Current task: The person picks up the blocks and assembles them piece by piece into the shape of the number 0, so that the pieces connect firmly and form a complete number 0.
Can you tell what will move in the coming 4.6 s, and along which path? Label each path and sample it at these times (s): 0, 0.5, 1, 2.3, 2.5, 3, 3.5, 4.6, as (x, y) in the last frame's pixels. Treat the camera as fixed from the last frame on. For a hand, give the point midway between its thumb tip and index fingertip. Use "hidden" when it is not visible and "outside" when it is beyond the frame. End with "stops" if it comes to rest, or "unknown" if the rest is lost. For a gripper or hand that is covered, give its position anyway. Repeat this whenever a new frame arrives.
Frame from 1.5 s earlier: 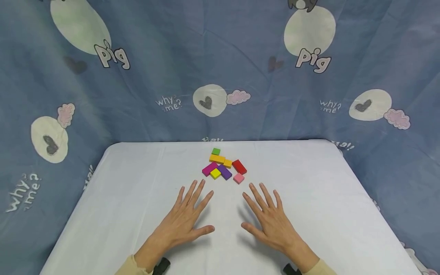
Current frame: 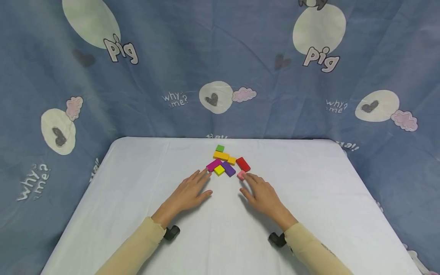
magenta rectangular block: (214, 165) (214, 165) (215, 164) (209, 171) (209, 171) (209, 172) (209, 177) (211, 188)
small pink square block: (242, 175) (241, 177) (241, 177) (239, 181) stops

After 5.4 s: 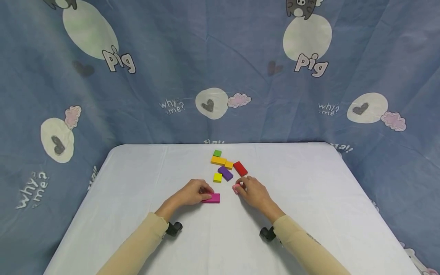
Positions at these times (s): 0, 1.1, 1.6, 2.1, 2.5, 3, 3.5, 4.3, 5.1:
magenta rectangular block: (212, 198) (218, 207) (218, 207) (217, 208) stops
small pink square block: (236, 188) (238, 192) (237, 194) (237, 195) (237, 196) (235, 198) (236, 199) stops
left hand: (206, 194) (212, 203) stops
right hand: (229, 185) (229, 187) (230, 188) (229, 190) (229, 192) (228, 193) stops

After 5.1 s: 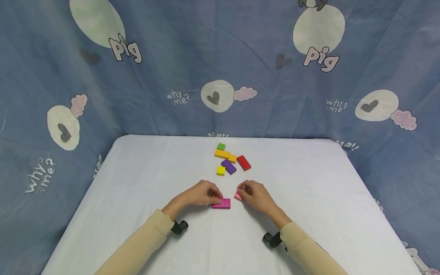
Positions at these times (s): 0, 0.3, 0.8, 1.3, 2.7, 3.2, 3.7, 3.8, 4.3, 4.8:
right hand: (231, 190) (231, 191) (230, 193) (229, 195) (230, 196) (226, 210) (224, 214) stops

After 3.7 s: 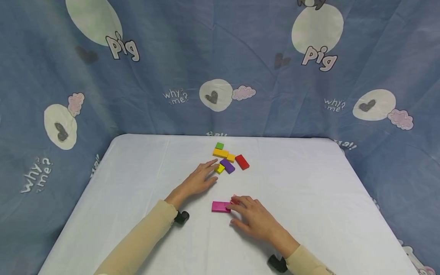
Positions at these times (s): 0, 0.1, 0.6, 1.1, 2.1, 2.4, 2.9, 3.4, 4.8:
small bright yellow square block: (220, 169) (220, 169) (219, 170) (218, 172) (216, 174) (215, 177) (214, 181) (213, 184) (210, 191)
left hand: (212, 171) (212, 172) (212, 175) (211, 171) (211, 172) (210, 174) (209, 179) (208, 181) (205, 189)

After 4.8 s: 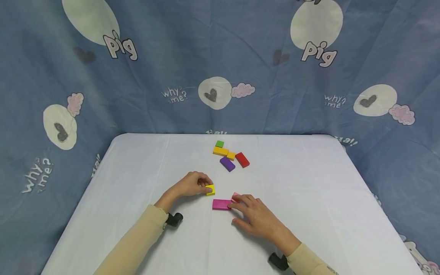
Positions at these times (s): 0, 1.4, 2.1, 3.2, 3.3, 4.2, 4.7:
left hand: (206, 188) (206, 191) (205, 192) (207, 182) (208, 178) (220, 168) (219, 169)

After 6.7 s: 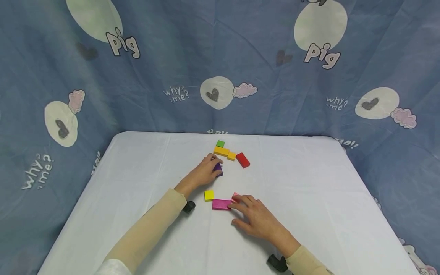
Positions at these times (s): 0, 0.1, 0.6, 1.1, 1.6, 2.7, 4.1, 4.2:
purple rectangular block: (218, 169) (217, 168) (216, 170) (215, 171) (214, 175) (211, 179) stops
left hand: (216, 167) (215, 165) (212, 166) (211, 168) (210, 171) (207, 176) stops

